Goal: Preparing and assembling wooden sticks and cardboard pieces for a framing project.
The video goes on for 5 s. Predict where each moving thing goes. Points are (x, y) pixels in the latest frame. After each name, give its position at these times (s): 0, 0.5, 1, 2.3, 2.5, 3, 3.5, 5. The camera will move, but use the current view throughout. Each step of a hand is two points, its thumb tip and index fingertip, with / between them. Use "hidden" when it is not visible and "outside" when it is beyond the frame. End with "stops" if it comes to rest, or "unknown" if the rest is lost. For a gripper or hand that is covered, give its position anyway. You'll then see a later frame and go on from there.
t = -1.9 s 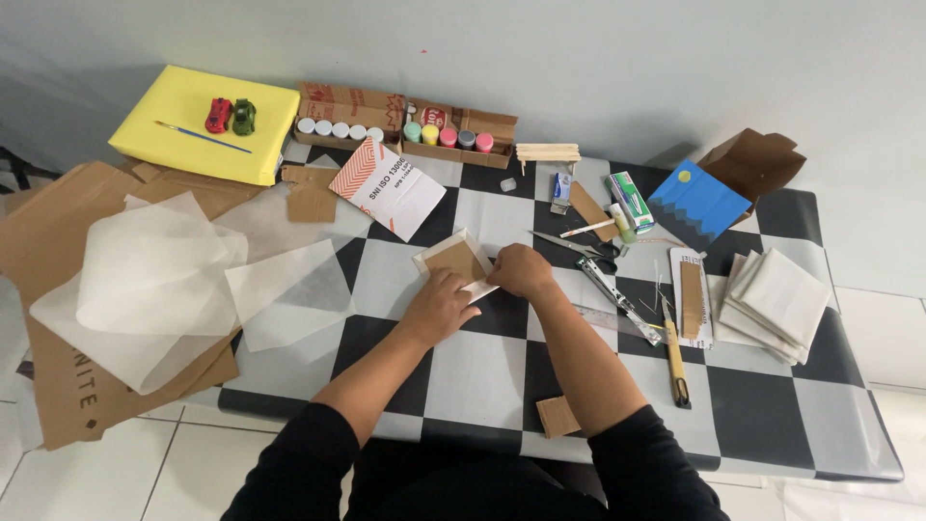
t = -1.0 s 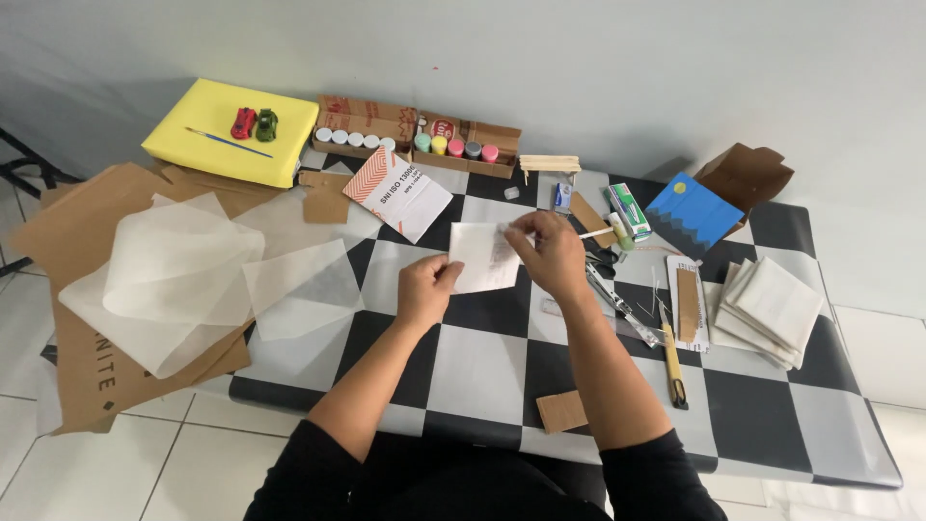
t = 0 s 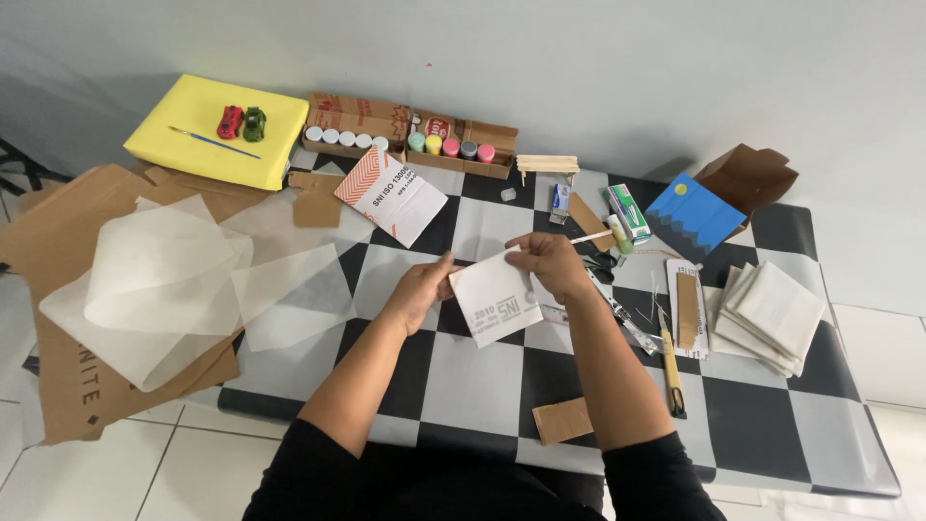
white paper-wrapped cardboard square: (495, 297) (511, 262) (543, 262) (487, 299) stops
clear plastic ruler: (554, 314) (554, 314) (554, 314) (554, 314) (554, 311) (571, 319) (590, 327) hidden
left hand: (457, 252)/(470, 268) (488, 239)/(490, 240) (519, 236)/(519, 238) (476, 269)/(468, 272) (479, 270)/(467, 273) (480, 269)/(461, 269) (477, 272)/(455, 281) (483, 274)/(455, 289)
right hand: (505, 262)/(507, 250) (531, 249)/(529, 225) (560, 233)/(559, 223) (546, 294)/(543, 274) (556, 324)/(552, 308) (545, 298)/(543, 283) (508, 297)/(503, 286) (500, 274)/(497, 265)

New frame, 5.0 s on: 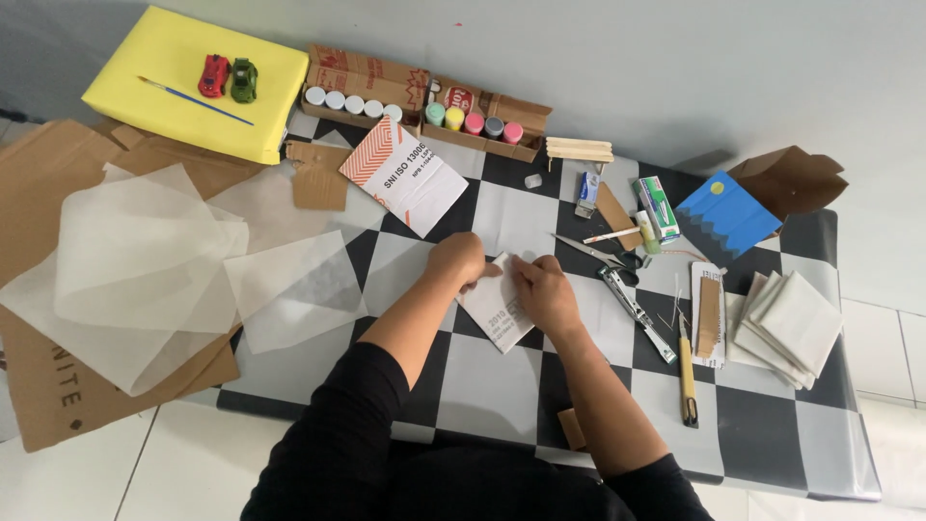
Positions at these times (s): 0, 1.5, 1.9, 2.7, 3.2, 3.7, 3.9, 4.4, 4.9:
white paper-wrapped cardboard square: (499, 304) (514, 293) (516, 292) (504, 301) stops
clear plastic ruler: hidden (566, 361) (568, 359) (629, 383) (617, 386) (619, 391) (617, 383) stops
left hand: (502, 274)/(471, 288) (507, 275)/(470, 258) (513, 286)/(465, 258) (506, 274)/(463, 268) (503, 271)/(466, 276) stops
right hand: (519, 273)/(515, 262) (476, 313)/(468, 302) (475, 312)/(470, 299) (538, 328)/(532, 316) (524, 351)/(515, 336) (520, 352)/(514, 346) (519, 354)/(511, 342) (514, 354)/(504, 345) (518, 354)/(510, 339)

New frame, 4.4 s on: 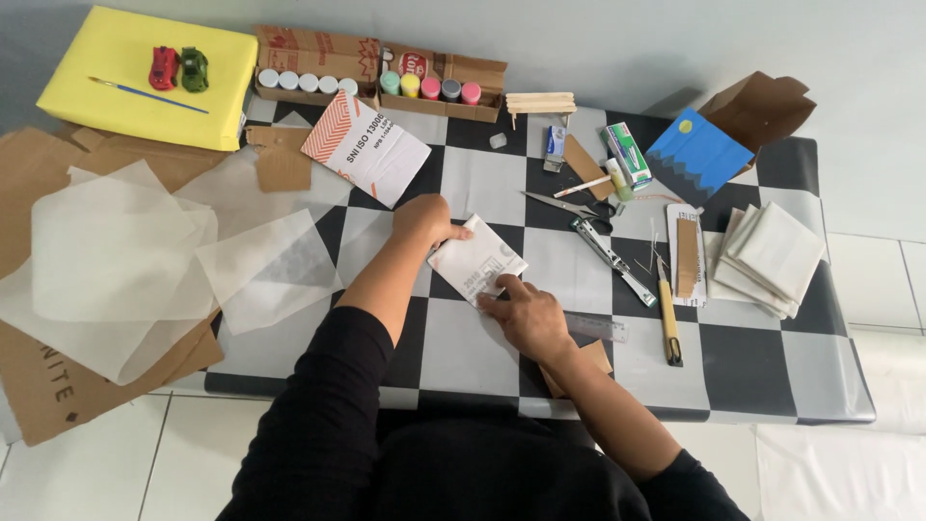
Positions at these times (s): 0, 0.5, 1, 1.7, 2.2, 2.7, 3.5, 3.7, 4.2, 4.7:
clear plastic ruler: (590, 327) (590, 328) (631, 325) (625, 320) (630, 324) (627, 325) (628, 295) (632, 300) (629, 307) (630, 308)
right hand: (492, 312)/(481, 305) (496, 312)/(487, 298) (545, 273)/(538, 256) (534, 273)/(526, 258) (540, 276)/(535, 264) (534, 282)/(526, 267) (534, 272)/(528, 266) (535, 274)/(528, 267) (535, 271)/(526, 262) (547, 268)/(544, 255)

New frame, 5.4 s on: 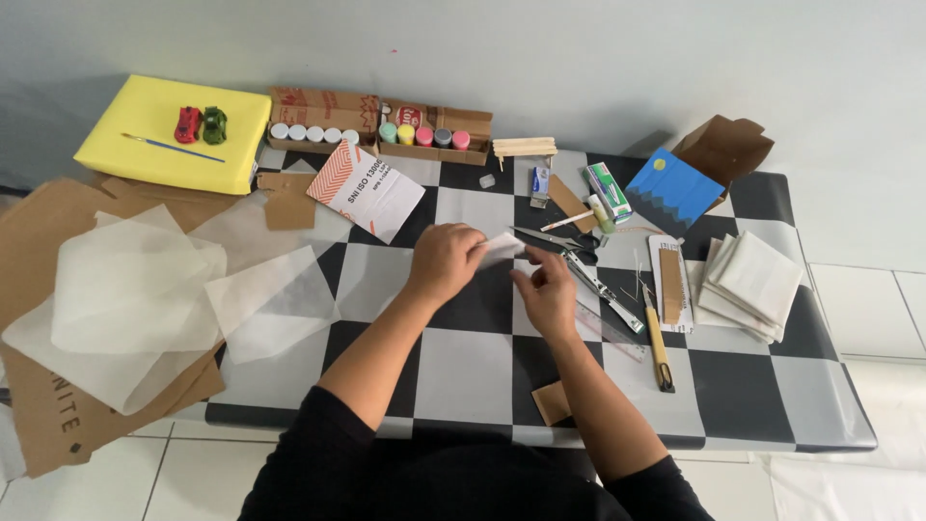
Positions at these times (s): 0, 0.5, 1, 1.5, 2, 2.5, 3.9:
white paper-wrapped cardboard square: (498, 247) (515, 211) (510, 214) (495, 217) (498, 212) (495, 212) (449, 209)
metal stapler with green tip: (605, 292) (605, 292) (605, 292) (619, 305) (615, 256) (553, 273) (576, 216)
left hand: (480, 244)/(483, 246) (506, 261)/(496, 239) (505, 248)/(500, 250) (493, 248)/(490, 257) (497, 239)/(490, 247) (495, 238)/(489, 243) (451, 236)/(445, 240)
right hand: (517, 273)/(529, 250) (522, 260)/(521, 270) (513, 264)/(511, 271) (550, 259)/(556, 250) (594, 240)/(610, 238) (536, 275)/(552, 267) (570, 222)/(580, 213)

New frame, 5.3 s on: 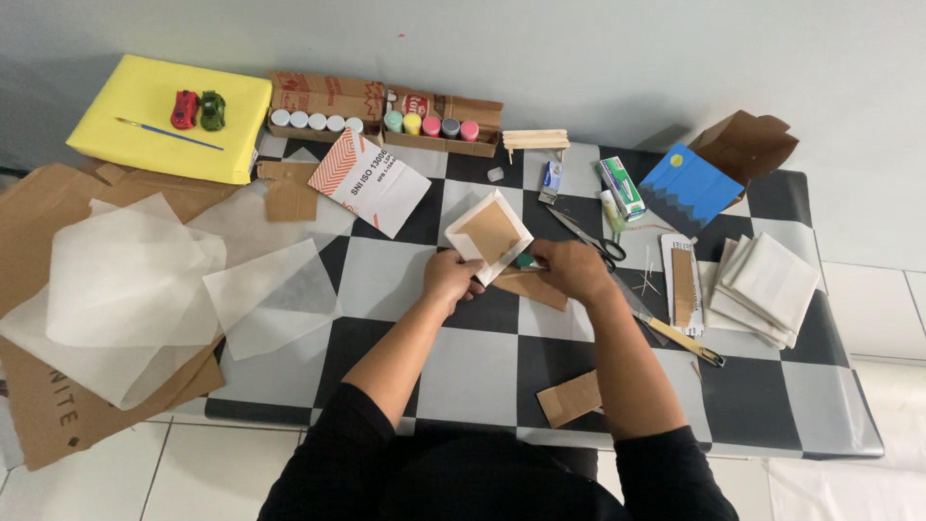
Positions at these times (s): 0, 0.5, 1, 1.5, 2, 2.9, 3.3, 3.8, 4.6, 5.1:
white paper-wrapped cardboard square: (489, 236) (510, 231) (506, 242) (506, 244) (505, 242) (506, 243) (510, 244) (522, 236) (515, 222) (517, 236)
metal stapler with green tip: (535, 262) (548, 268) (527, 271) (510, 278) (501, 278) (496, 279) (597, 324) (587, 306) stops
narrow brown cardboard strip: (531, 287) (543, 287) (514, 295) stops
left hand: (481, 261)/(472, 264) (504, 257)/(494, 263) (494, 267)/(479, 268) (489, 270)/(464, 261) (490, 269)/(463, 256) (489, 265)/(467, 263) (491, 257)/(465, 234) (514, 241)/(495, 232) (496, 227)/(493, 226) (480, 225)/(481, 223)
right hand: (540, 269)/(537, 260) (544, 283)/(549, 270) (521, 281)/(526, 263) (505, 290)/(513, 259) (503, 284)/(504, 268) (504, 286)/(503, 266) (529, 300)/(527, 287) (511, 293)/(527, 281) (511, 261)/(514, 268) (548, 251)/(551, 248)

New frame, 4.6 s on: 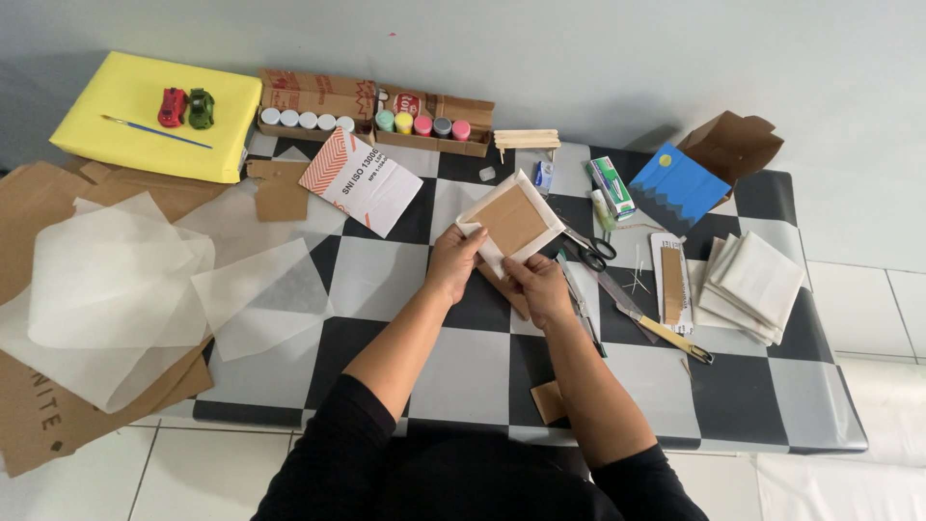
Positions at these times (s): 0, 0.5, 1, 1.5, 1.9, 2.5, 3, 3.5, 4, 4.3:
white paper-wrapped cardboard square: (509, 221) (511, 235) (522, 220) (505, 253) (502, 253) (473, 299) (478, 295) (479, 292) (477, 284) (462, 267)
metal stapler with green tip: (582, 307) (582, 307) (582, 307) (582, 307) (582, 307) (582, 307) (567, 266) (579, 296) stops
black-handled scissors: (583, 243) (583, 243) (583, 243) (583, 243) (583, 243) (578, 240) (577, 235) (574, 237) (559, 237) (566, 227)
left hand: (491, 226)/(487, 226) (475, 224)/(476, 223) (480, 225)/(481, 226) (472, 231)/(473, 211) (468, 230)/(470, 211) (464, 248)/(464, 228) (485, 299)/(468, 261) (486, 297)/(468, 259) (482, 301)/(464, 261) (463, 275)/(445, 248)
right hand: (505, 261)/(509, 267) (542, 250)/(545, 247) (539, 252)/(545, 248) (545, 254)/(530, 255) (552, 253)/(547, 238) (598, 264)/(599, 251) (567, 276)/(565, 256) (590, 266)/(598, 252) (584, 276)/(599, 253) (598, 258)/(601, 235)

